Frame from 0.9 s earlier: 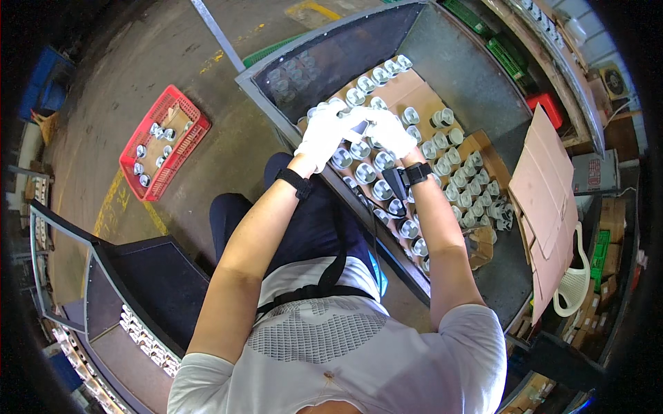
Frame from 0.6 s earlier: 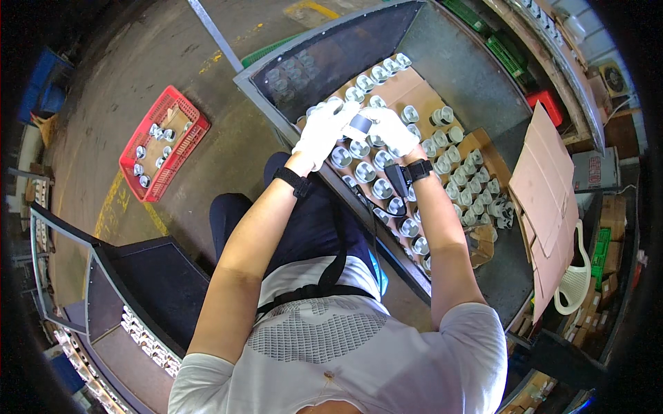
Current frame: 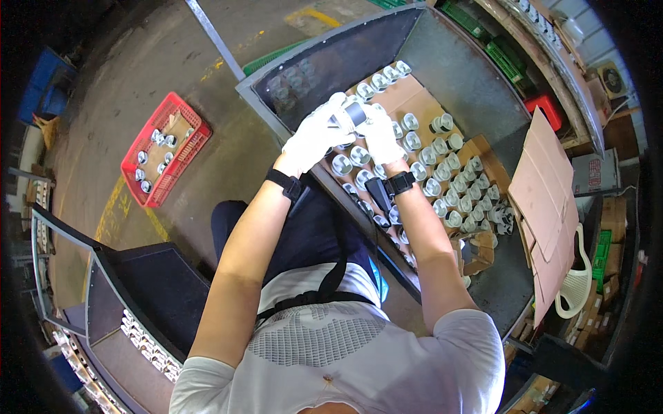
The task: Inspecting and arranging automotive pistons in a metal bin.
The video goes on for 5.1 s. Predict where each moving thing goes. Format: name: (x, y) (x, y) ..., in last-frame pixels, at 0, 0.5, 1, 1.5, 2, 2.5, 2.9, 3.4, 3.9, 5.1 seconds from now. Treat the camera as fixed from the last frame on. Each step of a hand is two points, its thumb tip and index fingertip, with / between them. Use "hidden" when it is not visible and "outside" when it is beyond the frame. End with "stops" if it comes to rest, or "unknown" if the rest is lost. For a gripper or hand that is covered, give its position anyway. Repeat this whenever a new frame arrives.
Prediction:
silver piston with dark coated skirt: (350, 117) (351, 118) (350, 117) (345, 108) (353, 127) (340, 111) (330, 112) (345, 119) (338, 112) (337, 109)
left hand: (356, 137)/(345, 99) (356, 138)/(344, 100) (354, 138)/(346, 103) (355, 121)/(338, 102) (350, 128)/(355, 112) (350, 133)/(348, 106) (335, 138)/(338, 117) (353, 135)/(340, 104) (344, 128)/(344, 114) (351, 133)/(335, 103)
right hand: (358, 120)/(352, 110) (358, 124)/(353, 112) (356, 130)/(352, 114) (357, 130)/(355, 119) (366, 120)/(357, 114) (383, 106)/(371, 106) (353, 124)/(345, 109) (355, 115)/(350, 115) (359, 111)/(351, 108) (360, 108)/(354, 101)

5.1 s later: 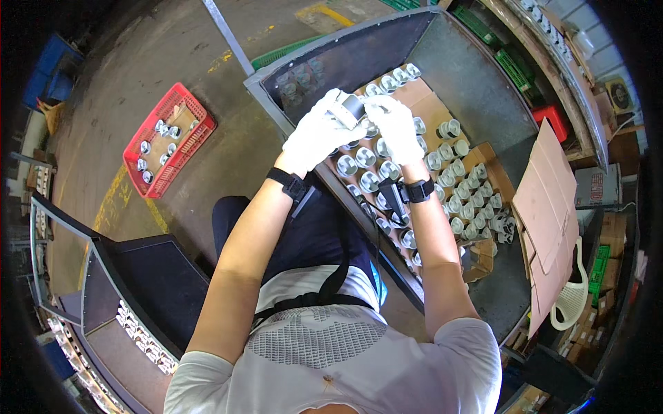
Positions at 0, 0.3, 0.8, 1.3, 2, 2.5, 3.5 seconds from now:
left hand: (361, 135)/(346, 103) (364, 134)/(341, 97) (364, 134)/(341, 96) (369, 137)/(358, 104) (369, 136)/(354, 102) (372, 135)/(356, 102) (363, 134)/(340, 90)
right hand: (372, 110)/(365, 103) (381, 111)/(374, 104) (370, 116)/(368, 109) (372, 112)/(370, 110) (376, 113)/(369, 112) (376, 115)/(369, 112) (379, 125)/(371, 119)

